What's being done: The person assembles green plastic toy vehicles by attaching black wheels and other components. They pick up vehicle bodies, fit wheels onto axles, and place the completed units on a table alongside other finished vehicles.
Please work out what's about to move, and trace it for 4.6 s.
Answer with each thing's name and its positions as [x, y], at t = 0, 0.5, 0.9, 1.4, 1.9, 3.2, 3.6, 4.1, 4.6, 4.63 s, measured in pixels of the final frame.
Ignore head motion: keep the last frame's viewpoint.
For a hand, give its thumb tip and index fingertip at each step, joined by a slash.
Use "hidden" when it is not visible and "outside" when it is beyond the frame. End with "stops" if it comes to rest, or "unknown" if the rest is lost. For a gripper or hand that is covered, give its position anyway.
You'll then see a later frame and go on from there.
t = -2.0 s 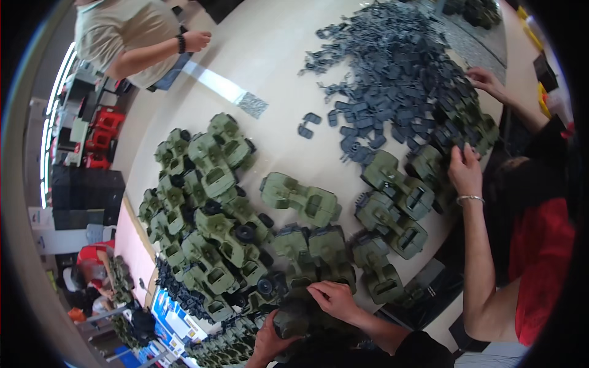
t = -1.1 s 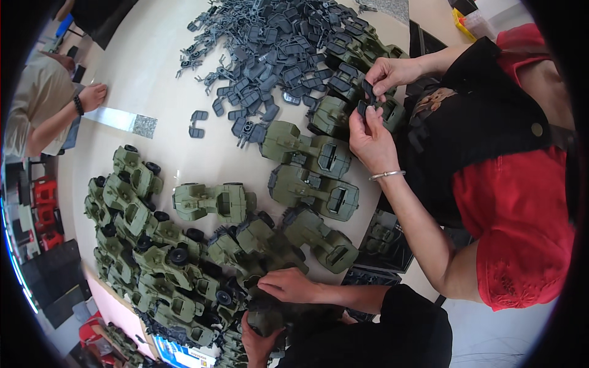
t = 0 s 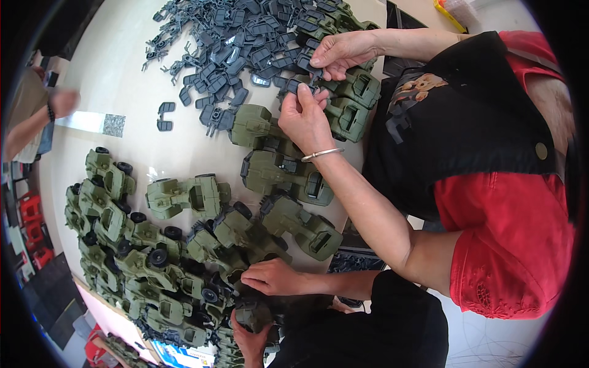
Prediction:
right hand: [247, 283]/[246, 278] [247, 282]/[245, 278] [246, 282]/[245, 279] [248, 283]/[246, 279] [293, 67]/[312, 68] [295, 72]/[322, 60] [226, 186]/[229, 154] [241, 281]/[237, 270] [243, 276]/[239, 264] [243, 276]/[239, 264]

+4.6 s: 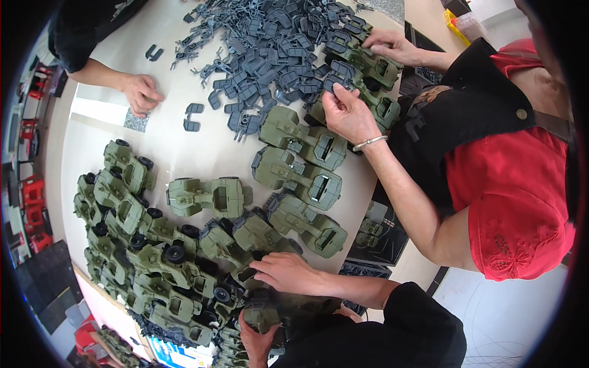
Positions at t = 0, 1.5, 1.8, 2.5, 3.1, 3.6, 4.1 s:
dark gray U-shaped door piece: hidden hidden hidden hidden [205, 164] [207, 163] [210, 143]
right hand: [257, 277]/[254, 265] [260, 273]/[256, 259] [257, 254]/[255, 246] [257, 132]/[262, 111] [226, 173]/[198, 147] [225, 168]/[204, 144] [219, 213]/[208, 194]

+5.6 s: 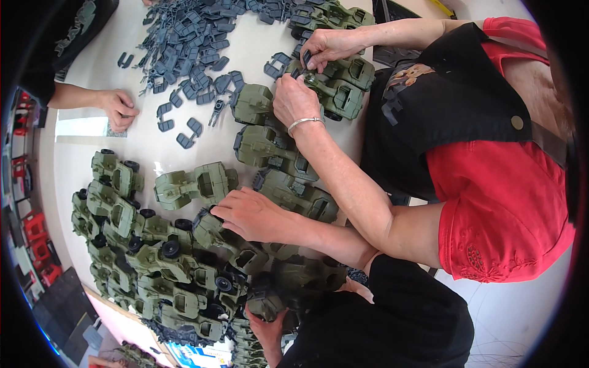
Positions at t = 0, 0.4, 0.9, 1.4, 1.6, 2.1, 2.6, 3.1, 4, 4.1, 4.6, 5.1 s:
right hand: [229, 227]/[216, 211] [229, 229]/[217, 213] [228, 234]/[215, 219] [230, 237]/[217, 223] [233, 241]/[220, 226] unknown

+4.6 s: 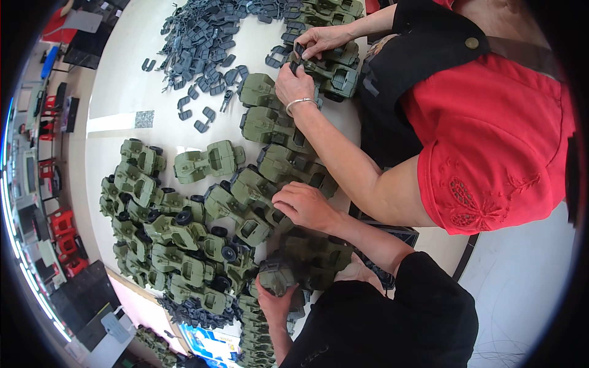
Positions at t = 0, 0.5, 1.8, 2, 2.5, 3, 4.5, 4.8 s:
green toy vehicle with gray grille: [276, 276] [277, 276] [280, 277] [280, 276] [286, 279] [256, 277] hidden hidden
left hand: [297, 285]/[260, 273] [297, 285]/[261, 272] [301, 285]/[263, 273] [300, 284]/[262, 272] [302, 289]/[263, 275] [280, 285]/[239, 279] [292, 332]/[281, 325] [263, 365]/[261, 365]
right hand: [279, 206]/[279, 202] [276, 211]/[276, 208] [248, 168]/[252, 165] [261, 170]/[264, 168] [282, 174]/[283, 169] [277, 204]/[276, 199] [188, 70]/[201, 63] [196, 112]/[198, 100]

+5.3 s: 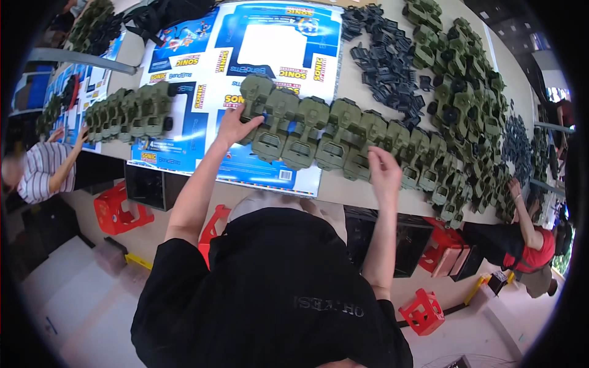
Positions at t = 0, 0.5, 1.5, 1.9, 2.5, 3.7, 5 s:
green toy vehicle with black wheels: [250, 106] [215, 108] [217, 137] [243, 152] [248, 169] [240, 171] [233, 223]
dark gray front grille piece: hidden hidden hidden [311, 115] [276, 151] [287, 141] [258, 223]
left hand: [262, 121]/[246, 106] [224, 109]/[202, 89] [222, 140]/[201, 105] [246, 179]/[254, 112] [247, 194]/[263, 130] [249, 185]/[261, 140] [222, 225]/[248, 197]
right hand: [371, 154]/[372, 148] [311, 111]/[311, 106] [349, 49]/[354, 48] [337, 115]/[320, 106] [293, 133]/[284, 130] [295, 144]/[285, 127] [263, 189]/[234, 191]

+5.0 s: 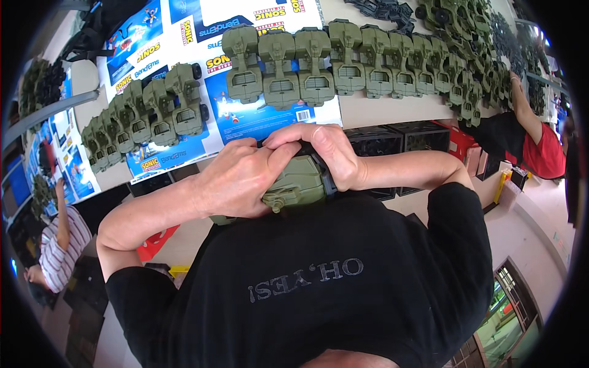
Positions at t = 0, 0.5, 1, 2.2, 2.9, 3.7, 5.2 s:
green toy vehicle with black wheels: [285, 184] [255, 137] [268, 126] [292, 47] [449, 37] outside hidden
dark gray front grille piece: [322, 170] [295, 115] [298, 94] hidden hidden hidden hidden
left hand: [273, 191]/[292, 147] [257, 172]/[273, 106] [258, 140]/[277, 91] [294, 37]/[254, 21] [301, 50]/[284, 31] [296, 89]/[289, 75] [160, 91]/[144, 84]
right hand: [316, 128]/[276, 146] [269, 60]/[249, 101] [281, 36]/[258, 83] [302, 99]/[327, 39] [431, 60]/[454, 52] outside outside

